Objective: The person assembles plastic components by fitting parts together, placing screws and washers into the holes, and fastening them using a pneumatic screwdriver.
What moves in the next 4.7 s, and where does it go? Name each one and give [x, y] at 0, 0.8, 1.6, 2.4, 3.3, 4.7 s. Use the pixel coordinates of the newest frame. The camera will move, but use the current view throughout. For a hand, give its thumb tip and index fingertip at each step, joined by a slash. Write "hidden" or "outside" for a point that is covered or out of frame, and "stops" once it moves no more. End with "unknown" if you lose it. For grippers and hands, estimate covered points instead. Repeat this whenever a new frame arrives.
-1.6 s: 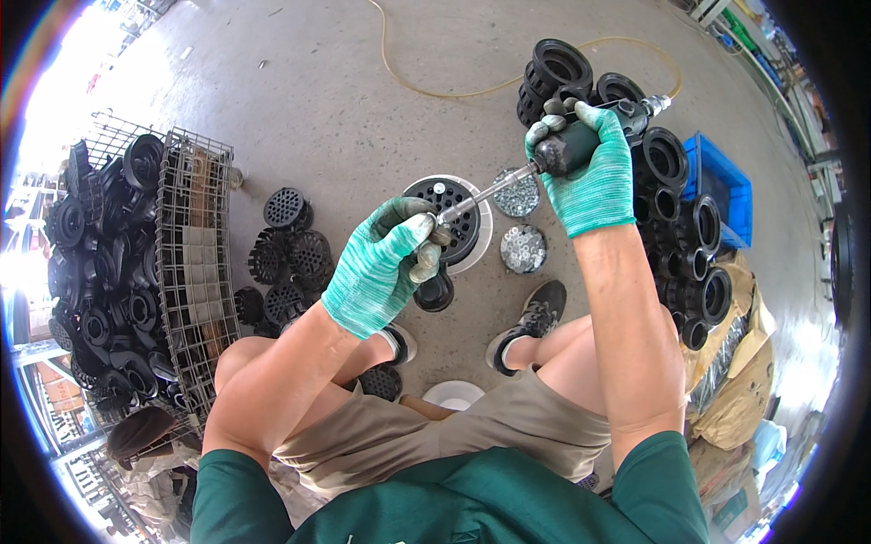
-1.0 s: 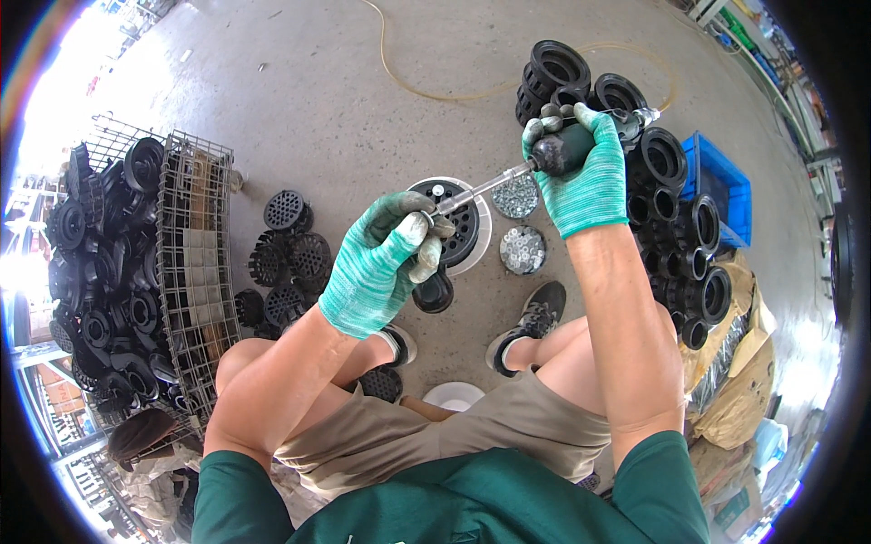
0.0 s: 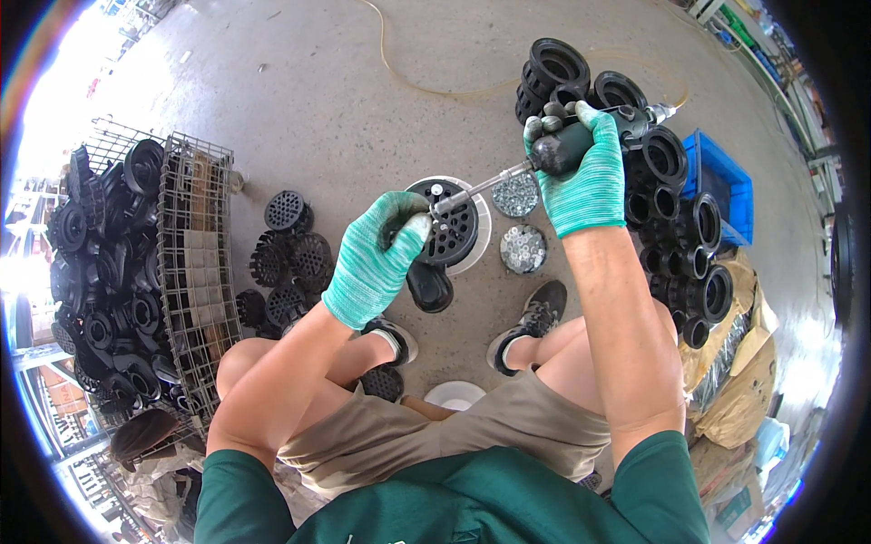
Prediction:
pneumatic screwdriver: [578, 143] [542, 163] [482, 169] [478, 201] [570, 123] [589, 134]
silver screw with washer: [431, 214] [461, 237] hidden hidden [461, 241] [461, 241]
silver screw with washer: hidden hidden hidden hidden [405, 221] [438, 221]
left hand: [426, 221]/[424, 205] [461, 242]/[455, 230] [460, 245]/[452, 234] [461, 249]/[457, 239] [401, 225]/[419, 194] [433, 217]/[442, 205]
right hand: [580, 104]/[570, 107] [494, 173]/[503, 147] [442, 202]/[439, 171] [437, 228]/[430, 197] [535, 119]/[530, 93] [568, 117]/[567, 98]

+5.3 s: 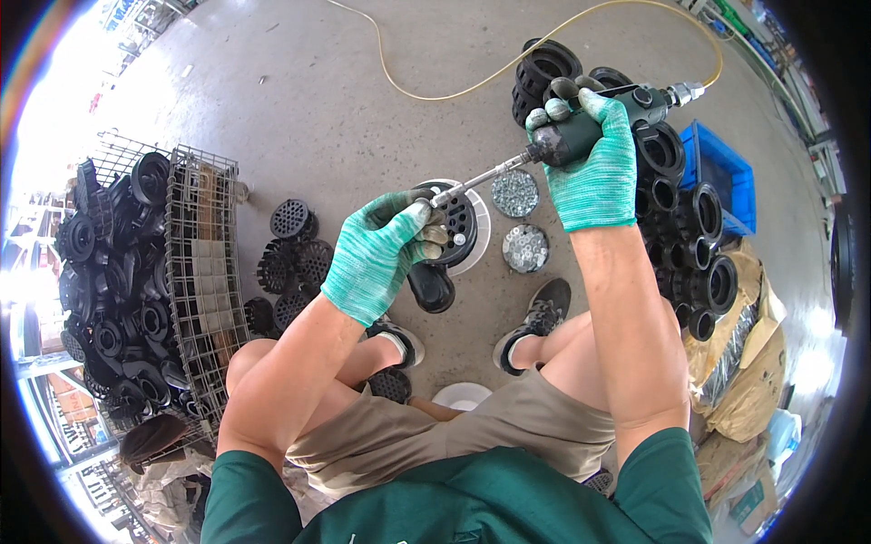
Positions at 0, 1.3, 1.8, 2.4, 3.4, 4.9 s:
pneumatic screwdriver: [588, 129] [580, 134] [579, 135] [578, 135] [482, 149] [382, 190]
silver screw with washer: [431, 204] [429, 199] [433, 199] [430, 201] [409, 231] hidden
left hand: [424, 204]/[432, 200] [421, 205]/[420, 188] [424, 207]/[427, 192] [419, 206]/[420, 187] [408, 238]/[405, 225] [441, 249]/[423, 207]
right hand: [586, 94]/[584, 86] [589, 93]/[579, 97] [589, 93]/[578, 98] [587, 94]/[573, 100] [442, 158]/[450, 137] [362, 223]/[353, 204]

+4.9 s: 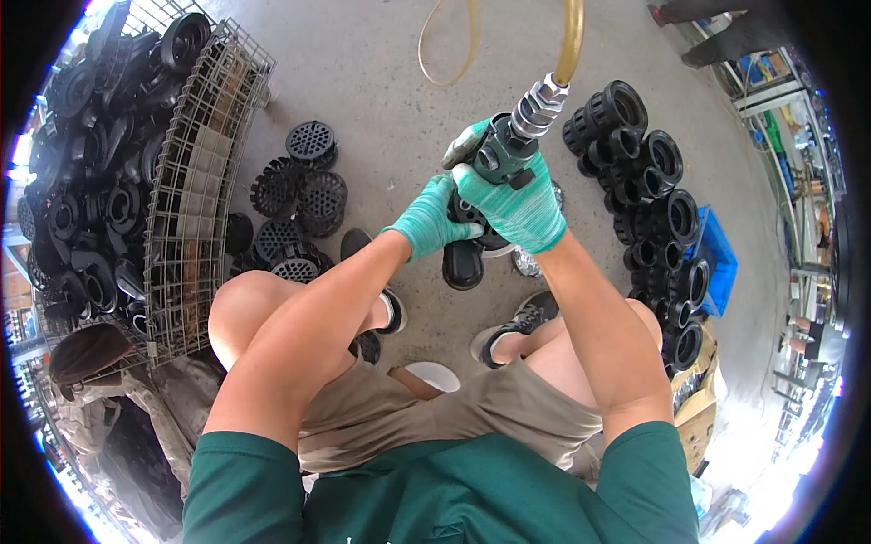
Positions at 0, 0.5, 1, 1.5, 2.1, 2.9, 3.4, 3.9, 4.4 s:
pneumatic screwdriver: [499, 154] [592, 109] [576, 121] [565, 127] [595, 185] [586, 193] [547, 155] [520, 153] [602, 125]
right hand: [461, 175]/[461, 152] [542, 111]/[550, 81] [537, 123]/[544, 101] [527, 133]/[529, 114] [551, 193]/[564, 155] [541, 206]/[552, 171] [498, 163]/[509, 125] [476, 172]/[480, 139] [557, 118]/[572, 87]

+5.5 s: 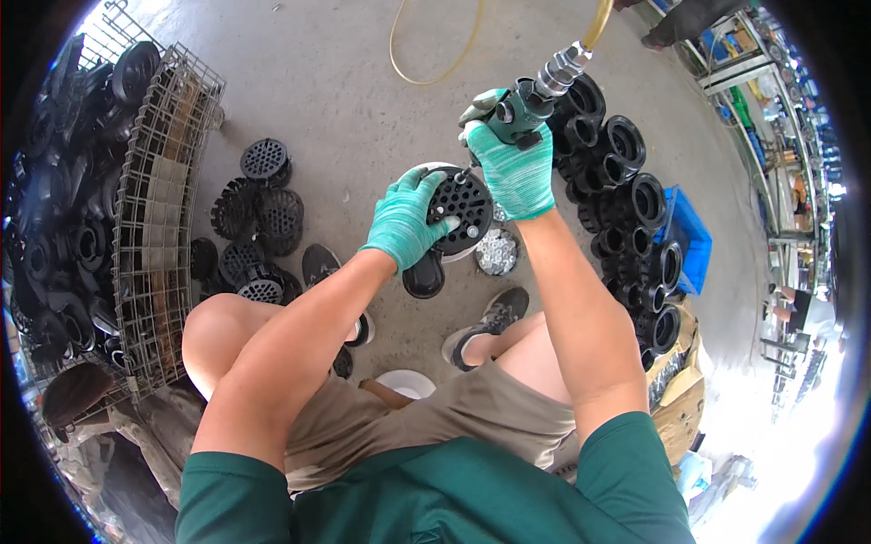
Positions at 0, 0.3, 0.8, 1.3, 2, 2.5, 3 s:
pneumatic screwdriver: [514, 116] [550, 116] [598, 166] [595, 176] [596, 177] [590, 179] [589, 185]
left hand: [450, 223]/[441, 175] [452, 207]/[449, 167] [447, 189]/[450, 166] [454, 243]/[460, 222] [456, 234]/[459, 223] [461, 215]/[468, 197] [528, 239]/[511, 202]
right hand: [472, 127]/[479, 97] [502, 121]/[515, 84] [548, 173]/[560, 133] [555, 185]/[564, 150] [555, 183]/[564, 152] [550, 183]/[563, 146] [562, 185]/[555, 161]

